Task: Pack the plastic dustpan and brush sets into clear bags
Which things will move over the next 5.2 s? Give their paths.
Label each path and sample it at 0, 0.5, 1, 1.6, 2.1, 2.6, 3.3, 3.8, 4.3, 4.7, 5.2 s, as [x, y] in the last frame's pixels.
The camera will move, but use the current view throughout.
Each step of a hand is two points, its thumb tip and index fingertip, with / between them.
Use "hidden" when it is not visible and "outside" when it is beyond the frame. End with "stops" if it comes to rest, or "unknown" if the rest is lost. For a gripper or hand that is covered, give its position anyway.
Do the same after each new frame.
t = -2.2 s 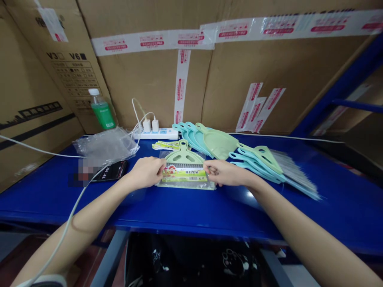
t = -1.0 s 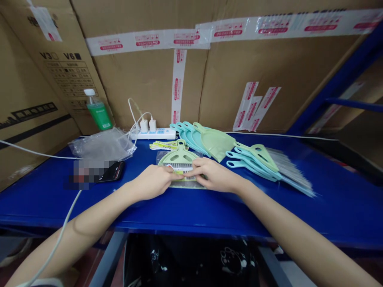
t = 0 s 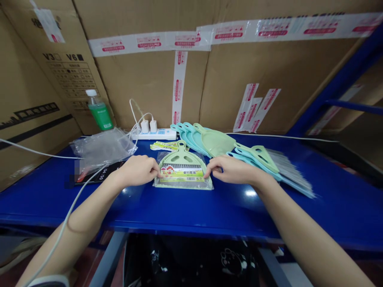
bagged green dustpan and brush set: [183, 170] [182, 169] [181, 169] [182, 171] [182, 173] [182, 172] [183, 171] [184, 172] [179, 168] [176, 162] [183, 153]
green dustpan: [217, 143] [217, 143] [217, 143] [210, 138] [202, 135] [200, 133] [202, 134] [204, 137] stops
stack of light blue dustpans: [194, 139] [194, 139] [194, 139] [191, 138] [189, 138] [189, 139] [189, 138] [178, 128] stops
left hand: [150, 171]/[158, 178] [161, 171]/[156, 174] [155, 175]/[156, 173] [157, 177]/[153, 177] [158, 177]/[153, 177] [158, 177]/[153, 177] [167, 175]/[167, 174] [170, 180]/[178, 181] [158, 167]/[160, 158] [155, 168]/[153, 166] [159, 163]/[160, 160]
right hand: [216, 172]/[205, 181] [206, 178]/[207, 175] [205, 173]/[204, 171] [205, 153]/[200, 153] [206, 153]/[197, 151] [210, 153]/[196, 149] [206, 152]/[198, 145] [199, 172]/[193, 157] [194, 160]/[189, 146] [190, 150]/[187, 141] [193, 154]/[191, 141]

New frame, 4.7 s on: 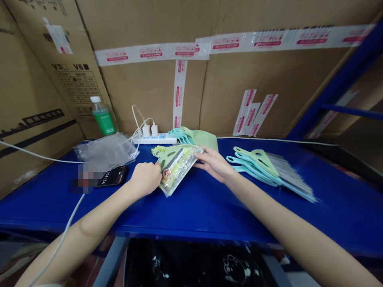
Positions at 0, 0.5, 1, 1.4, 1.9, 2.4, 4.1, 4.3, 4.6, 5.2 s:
bagged green dustpan and brush set: [178, 166] [185, 157] [199, 150] [197, 156] [189, 155] [187, 149] [245, 143] stops
left hand: [157, 172]/[155, 170] [161, 167]/[162, 164] [163, 159]/[161, 157] [171, 165]/[161, 158] [170, 165]/[157, 161] [168, 158]/[160, 152] [170, 168]/[167, 154] [170, 169]/[167, 158] [170, 169]/[165, 163] [168, 171]/[164, 166]
right hand: [191, 155]/[188, 145] [195, 158]/[193, 145] [208, 147]/[201, 140] [205, 151]/[197, 147] [199, 167]/[192, 154] [203, 158]/[185, 151] [250, 149]/[245, 147] [253, 150]/[256, 151] [252, 151]/[249, 158] [245, 152]/[246, 152]

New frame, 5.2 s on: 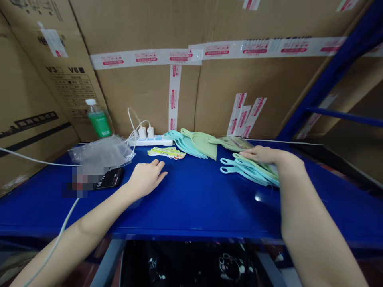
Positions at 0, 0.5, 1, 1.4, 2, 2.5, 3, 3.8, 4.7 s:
green brush with grey bristles: [263, 163] [263, 166] [264, 167] [267, 173] [275, 175] [271, 175] [259, 173] [244, 172] [241, 170]
light blue brush: [254, 174] [252, 176] [252, 178] [253, 181] [257, 185] [258, 185] [249, 180] [237, 180] [233, 179]
light blue brush: [263, 171] [264, 174] [265, 176] [267, 181] [276, 187] [278, 188] [271, 186] [270, 181] [261, 173]
right hand: [237, 153]/[238, 153] [235, 156]/[238, 158] [234, 156]/[238, 158] [235, 162]/[238, 166] [248, 156]/[248, 161] [271, 202]/[256, 187] [245, 185]/[236, 175] [222, 177]/[223, 173] [226, 192]/[214, 164]

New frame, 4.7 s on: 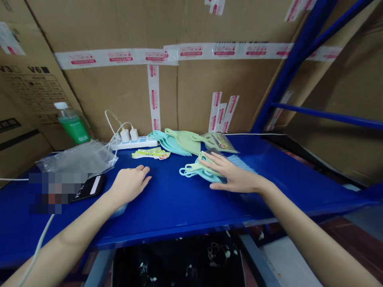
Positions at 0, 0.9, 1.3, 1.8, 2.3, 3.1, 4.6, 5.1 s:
green dustpan: [188, 141] [188, 141] [188, 141] [188, 141] [183, 139] [186, 142] [166, 195] [169, 194]
green brush with grey bristles: [217, 165] [207, 161] [190, 154] [201, 152] [204, 156] [207, 172] [175, 191] [170, 191]
light blue brush: [211, 174] [202, 171] stops
light blue brush: [236, 166] [240, 177] stops
left hand: [148, 177]/[145, 175] [149, 178]/[146, 178] [148, 177]/[146, 176] [152, 173]/[155, 170] [175, 155]/[181, 150] [179, 147]/[180, 149] [152, 181]/[149, 188] [145, 172]/[140, 180]
right hand: [208, 187]/[196, 161] [189, 161]/[188, 161] [172, 164]/[168, 162] [179, 159]/[177, 158] [186, 147]/[182, 147] [184, 180]/[189, 170] [147, 185]/[149, 181] [152, 194]/[144, 180]

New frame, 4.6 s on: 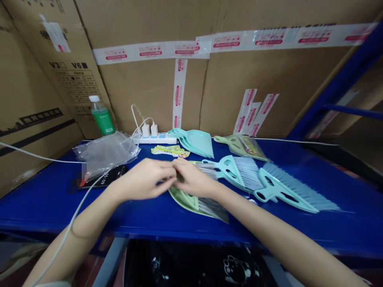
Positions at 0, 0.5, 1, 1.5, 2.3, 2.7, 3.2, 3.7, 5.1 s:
green dustpan: [194, 197] [192, 195] [191, 194] [191, 193] [191, 194] [192, 194] [192, 193] [192, 193] [189, 191]
green brush with grey bristles: [196, 192] [191, 191] [190, 191] [189, 190] [188, 190] [189, 190] [189, 190] [189, 189] [184, 187]
left hand: [173, 179]/[169, 185] [164, 168]/[158, 176] [165, 166]/[161, 176] [173, 166]/[162, 181] [171, 180]/[162, 183] [170, 180]/[161, 183] [171, 180]/[164, 184] stops
right hand: [167, 181]/[169, 178] [172, 192]/[163, 176] [167, 188]/[162, 172] [169, 192]/[161, 174] [168, 192]/[160, 175] [168, 193]/[159, 174] [168, 193]/[159, 171] [167, 192]/[160, 167] [197, 162]/[195, 166]

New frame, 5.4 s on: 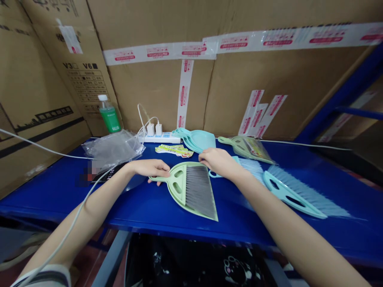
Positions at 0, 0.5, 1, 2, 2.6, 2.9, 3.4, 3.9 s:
yellow-green printed label card: hidden [179, 150] [181, 150] [194, 160] [197, 187] [197, 185] [199, 191] [200, 191]
right hand: [202, 161]/[201, 165] [199, 159]/[195, 160] [202, 159]/[189, 159] [199, 160]/[187, 152] [195, 184]/[187, 173] [193, 199]/[186, 169] [195, 209]/[189, 169] [194, 211]/[187, 171]

